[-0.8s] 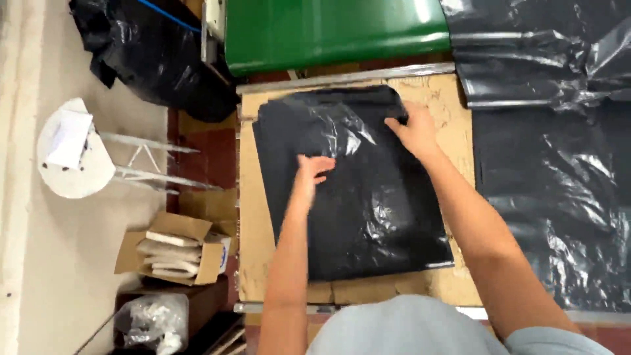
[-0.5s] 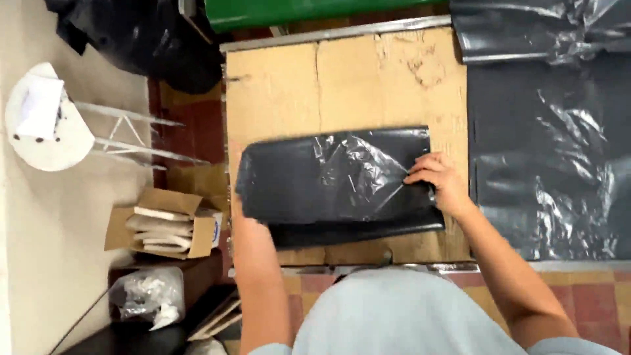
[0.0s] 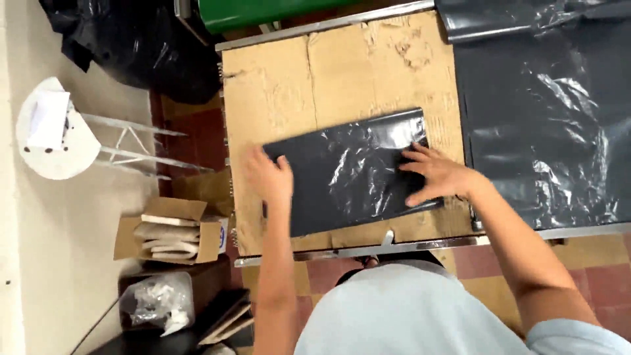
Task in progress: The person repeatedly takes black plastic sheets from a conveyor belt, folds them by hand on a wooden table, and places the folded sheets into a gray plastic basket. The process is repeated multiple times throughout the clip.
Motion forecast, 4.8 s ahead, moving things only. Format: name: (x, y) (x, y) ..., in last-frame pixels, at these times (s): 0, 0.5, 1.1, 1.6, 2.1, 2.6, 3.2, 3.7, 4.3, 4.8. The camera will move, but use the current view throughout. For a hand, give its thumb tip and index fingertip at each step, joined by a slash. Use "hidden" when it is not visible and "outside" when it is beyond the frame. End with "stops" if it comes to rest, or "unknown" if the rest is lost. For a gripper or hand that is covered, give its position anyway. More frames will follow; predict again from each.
black plastic sheet: (350, 173) (344, 175) (358, 198) (340, 186) (323, 194) stops
black plastic sheet: (544, 104) (544, 104) (544, 104) (544, 104) (500, 94) (501, 81) (495, 169) (481, 135) (456, 128) (465, 132)
left hand: (285, 160)/(262, 147) (326, 220)/(305, 185) (326, 192)/(336, 208) (304, 194)/(291, 188) (480, 206)/(506, 180) (477, 198)/(514, 174) (523, 296)/(499, 257) (505, 70)/(491, 62) (441, 48)/(421, 49) (472, 44)/(480, 67)
right hand: (406, 199)/(398, 168) (375, 149)/(386, 117) (379, 243)/(375, 239) (426, 209)/(421, 206) (620, 175)/outside outside outside outside (596, 26)/(614, 3) (575, 40)/(579, 24)

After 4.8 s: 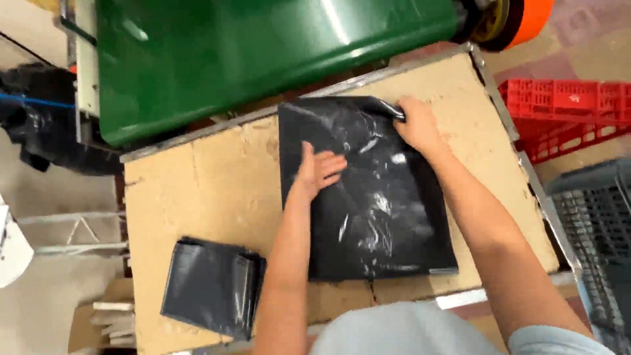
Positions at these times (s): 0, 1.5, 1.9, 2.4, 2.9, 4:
black plastic sheet: (370, 192) (380, 254) (392, 241) (372, 275) (187, 299) outside
left hand: (308, 142)/(332, 153) (347, 209)/(358, 237) (354, 218)/(340, 218) (332, 285)/(321, 282) (151, 298)/(142, 300) outside/(276, 334)
right hand: (397, 126)/(397, 113) (393, 296)/(385, 294) (421, 269)/(417, 264) (402, 272)/(403, 259) (240, 288)/(239, 276) outside/(384, 350)

